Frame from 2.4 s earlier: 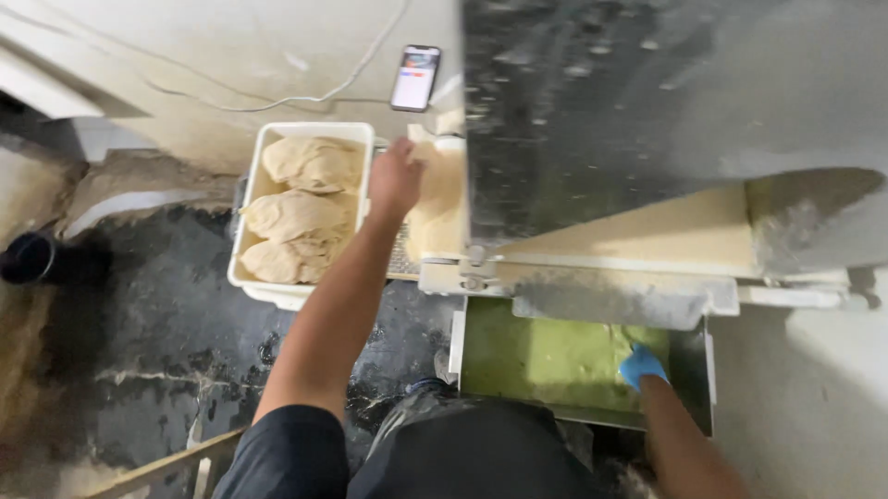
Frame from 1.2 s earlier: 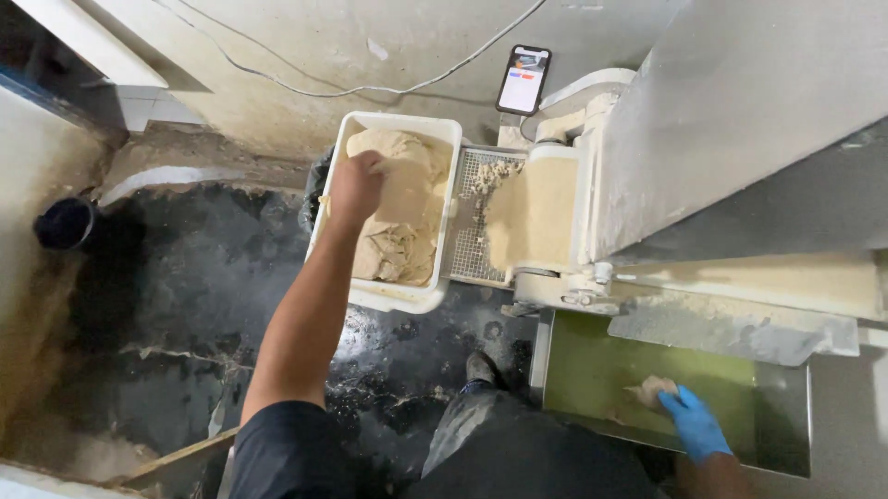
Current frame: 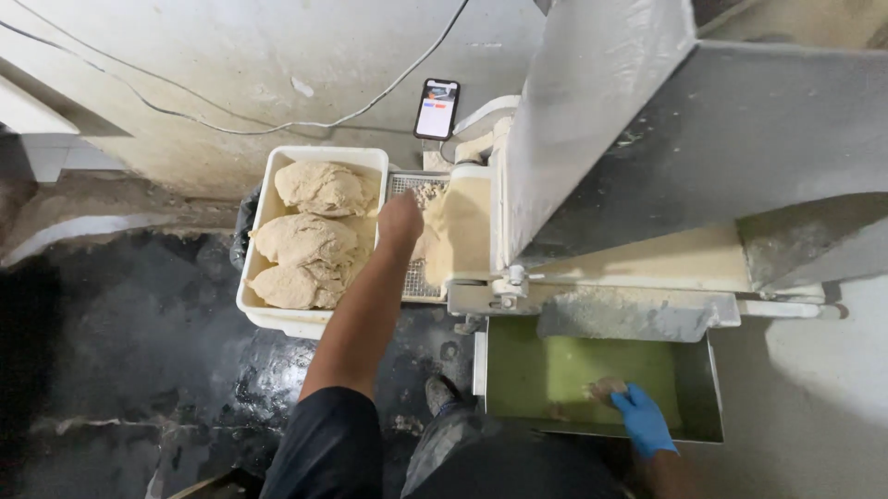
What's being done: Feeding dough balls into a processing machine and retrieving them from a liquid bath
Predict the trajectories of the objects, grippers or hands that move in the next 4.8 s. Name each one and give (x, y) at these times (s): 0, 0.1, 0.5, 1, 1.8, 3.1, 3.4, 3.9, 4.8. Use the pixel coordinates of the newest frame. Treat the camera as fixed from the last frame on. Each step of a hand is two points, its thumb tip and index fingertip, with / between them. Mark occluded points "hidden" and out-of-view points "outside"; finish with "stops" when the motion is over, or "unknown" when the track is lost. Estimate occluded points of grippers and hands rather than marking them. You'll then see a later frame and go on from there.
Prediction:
chicken cutlet: (604, 391) (602, 395) (613, 405) (625, 402) (618, 380) (629, 394) (618, 381) (620, 397) (623, 398)
left hand: (407, 213)/(410, 204) (410, 230)/(417, 229) (430, 244)/(425, 233) (418, 230)/(412, 227) (403, 216)/(405, 184) (541, 348)/(552, 332) (426, 318)/(429, 303) (447, 296)/(444, 281) (444, 215)/(439, 215)
right hand: (613, 393)/(609, 393) (613, 392)/(609, 394) (622, 405)/(619, 407) (630, 403)/(626, 398) (629, 376)/(622, 368) (637, 392)/(623, 388) (630, 388)/(617, 377) (632, 398)/(624, 392) (635, 399)/(632, 395)

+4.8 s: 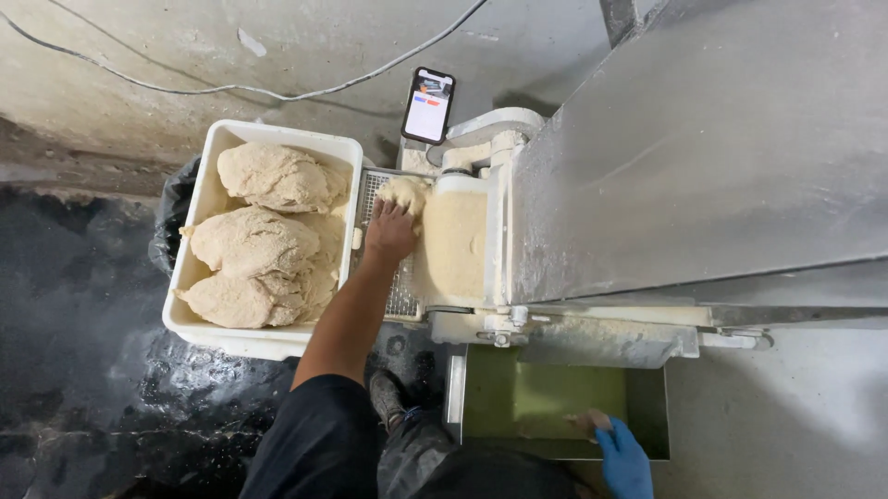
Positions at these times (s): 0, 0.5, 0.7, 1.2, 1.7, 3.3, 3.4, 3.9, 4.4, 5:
chicken cutlet: (590, 421) (589, 389) (605, 366) (621, 272) (595, 260) (595, 260) (595, 260) (454, 237) (467, 231) (514, 250)
breaded chicken cutlet: hidden (454, 224) (446, 225) (431, 223) (459, 221) (257, 239) stops
chicken cutlet: hidden hidden hidden hidden hidden (565, 398) (570, 401) (588, 414) (619, 431) (625, 426)
left hand: (422, 223)/(414, 220) (446, 227)/(425, 215) (450, 231)/(425, 222) (425, 223)/(423, 219) (451, 202)/(452, 199) (371, 243)/(360, 230) (441, 239)/(430, 231) (453, 230)/(439, 229) (438, 216)/(439, 204) (466, 190)/(469, 168)
right hand: (601, 423)/(596, 416) (603, 389)/(604, 379) (634, 353)/(640, 339) (585, 314)/(592, 289) (519, 400)/(534, 363) (573, 378)/(566, 382) (570, 380)/(565, 377) (571, 403)/(578, 395) (601, 410)/(601, 409) (601, 396)/(598, 385)

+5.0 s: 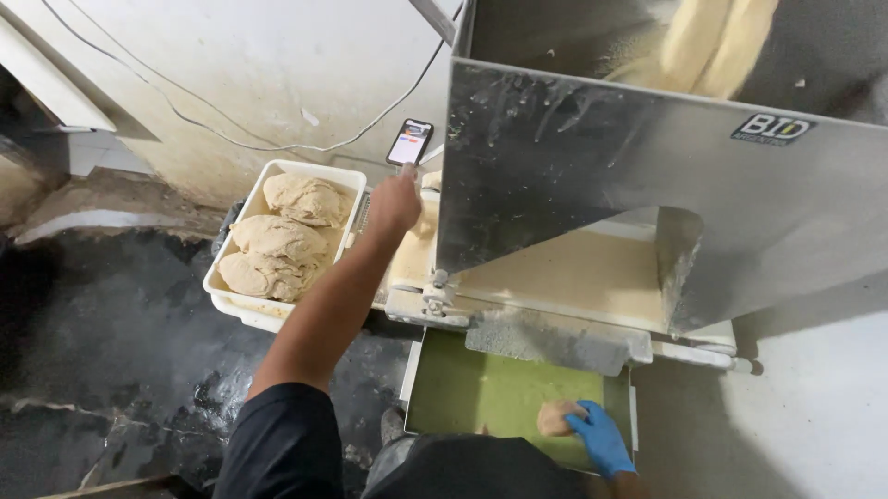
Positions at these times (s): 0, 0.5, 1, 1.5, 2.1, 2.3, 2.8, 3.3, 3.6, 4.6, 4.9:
chicken cutlet: (420, 219) (394, 213) (458, 335) (559, 256) hidden hidden hidden hidden (417, 241) (406, 213) (407, 211)
chicken cutlet: (558, 417) (563, 416) (554, 418) (587, 403) (556, 363) (591, 287) (552, 239) stops
left hand: (403, 187)/(411, 174) (372, 196)/(383, 194) (440, 301)/(454, 298) (523, 257)/(527, 257) (459, 368)/(454, 366) (421, 386)/(417, 384) (412, 365)/(393, 371) (401, 245)/(389, 248) (416, 240)/(409, 236) (406, 222)/(400, 216) (405, 209)/(401, 203)
right hand: (568, 415)/(571, 407) (570, 408)/(569, 406) (557, 416)/(556, 407) (588, 406)/(587, 397) (570, 373)/(573, 363) (611, 306)/(615, 295) (465, 403)/(469, 381) (465, 447)/(461, 422) (466, 438)/(467, 435) (499, 402)/(509, 388) (508, 404)/(513, 387)

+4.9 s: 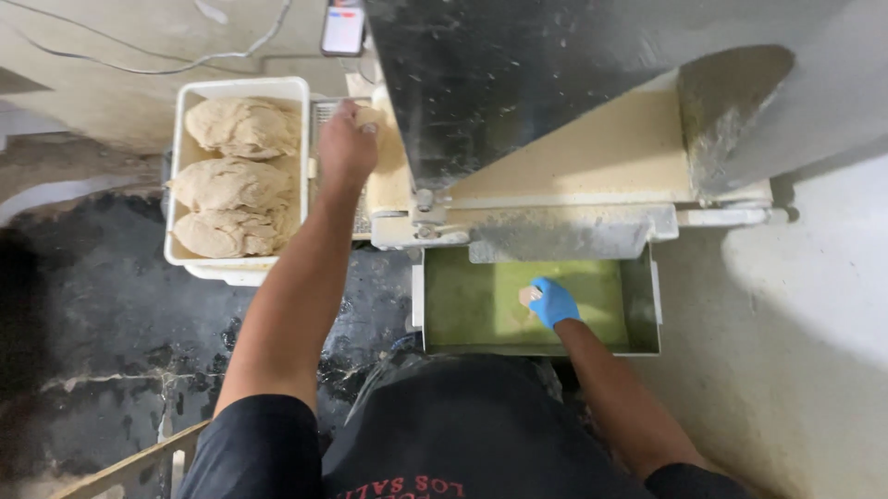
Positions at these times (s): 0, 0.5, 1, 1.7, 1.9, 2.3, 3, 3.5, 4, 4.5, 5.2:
chicken cutlet: (372, 128) (343, 111) (171, 205) hidden hidden hidden hidden hidden hidden hidden hidden
chicken cutlet: (566, 135) (566, 135) (566, 135) (351, 133) (345, 139) (323, 114) (443, 278) (512, 145) (503, 149) hidden hidden
chicken cutlet: (529, 295) (541, 289) (582, 270) (552, 305) (548, 306) (548, 289) (545, 306) (553, 304) (559, 303) (586, 209) (564, 169)
left hand: (370, 122)/(364, 115) (322, 105)/(319, 91) (139, 194)/(145, 195) (374, 144)/(369, 155) (365, 146)/(355, 148) (322, 96)/(325, 100) (413, 267)/(413, 257) (516, 134)/(508, 131) (542, 223)/(525, 191) (437, 307)/(429, 293) (364, 216)/(350, 205)
right hand: (528, 302)/(530, 284) (540, 293)/(543, 289) (581, 266)/(590, 271) (554, 305)/(559, 299) (553, 306)/(553, 305) (550, 295)/(553, 285) (556, 309)/(551, 301) (563, 312)/(559, 302) (564, 308)/(562, 300) (603, 206)/(605, 196) (563, 287)/(592, 269)

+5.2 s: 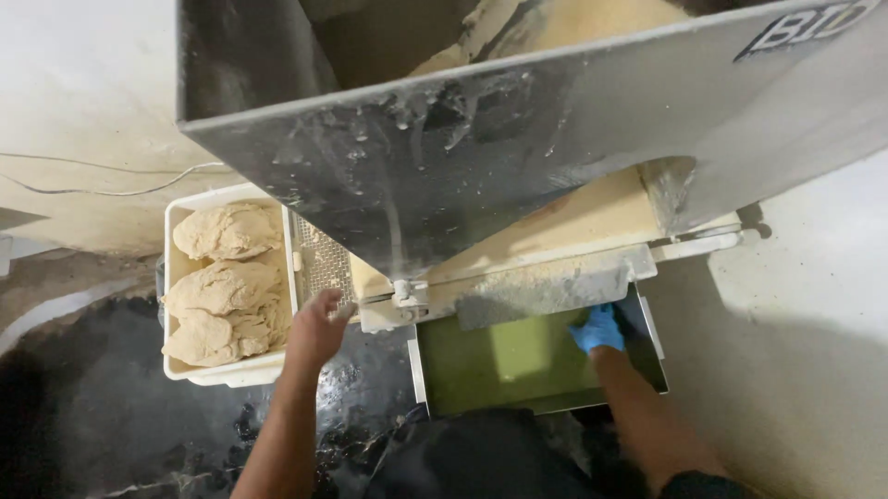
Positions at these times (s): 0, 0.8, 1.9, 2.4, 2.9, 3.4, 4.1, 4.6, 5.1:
chicken cutlet: hidden (362, 247) (214, 304) (198, 306) stops
chicken cutlet: (544, 215) hidden hidden hidden (397, 229) (360, 209) (331, 251) (451, 327) (498, 192)
chicken cutlet: hidden hidden hidden hidden (512, 363) (541, 350) (561, 374) (544, 369) (565, 359)
left hand: (355, 306)/(340, 295) (358, 238)/(349, 233) (193, 289)/(199, 285) (371, 233)/(357, 233) (377, 229)/(367, 229) (346, 226)/(344, 212) (300, 257)/(307, 248) (434, 322)/(444, 305) (482, 219)/(484, 222)
right hand: (566, 330)/(590, 306) (583, 376)/(592, 367) (494, 366)/(497, 336) (514, 378)/(513, 344) (503, 371)/(507, 358) (537, 349)/(535, 347) (563, 381)/(574, 377) (552, 379)/(557, 380) (577, 368)/(591, 371)

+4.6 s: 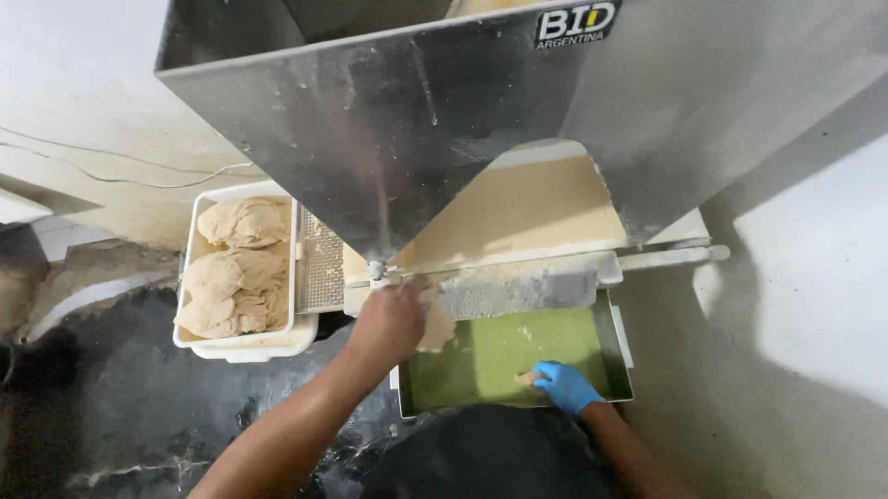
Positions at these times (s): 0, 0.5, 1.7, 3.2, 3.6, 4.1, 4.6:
chicken cutlet: (434, 323) (493, 206) hidden (349, 255) (354, 215) (349, 206) (239, 225)
chicken cutlet: (529, 378) (547, 367) (519, 209) stops
chicken cutlet: hidden hidden hidden (537, 350) (541, 356) (539, 385) (519, 382)
left hand: (405, 302)/(417, 290) (467, 221)/(471, 226) (373, 370)/(373, 357) (357, 225)/(351, 225) (338, 216)/(331, 199) (324, 205)/(324, 184) (205, 223)/(207, 207)
right hand: (531, 384)/(536, 386) (552, 371)/(565, 375) (500, 365)/(507, 344) (537, 360)/(540, 351) (535, 360)/(548, 346) (542, 381)/(551, 382) (521, 378)/(522, 379)

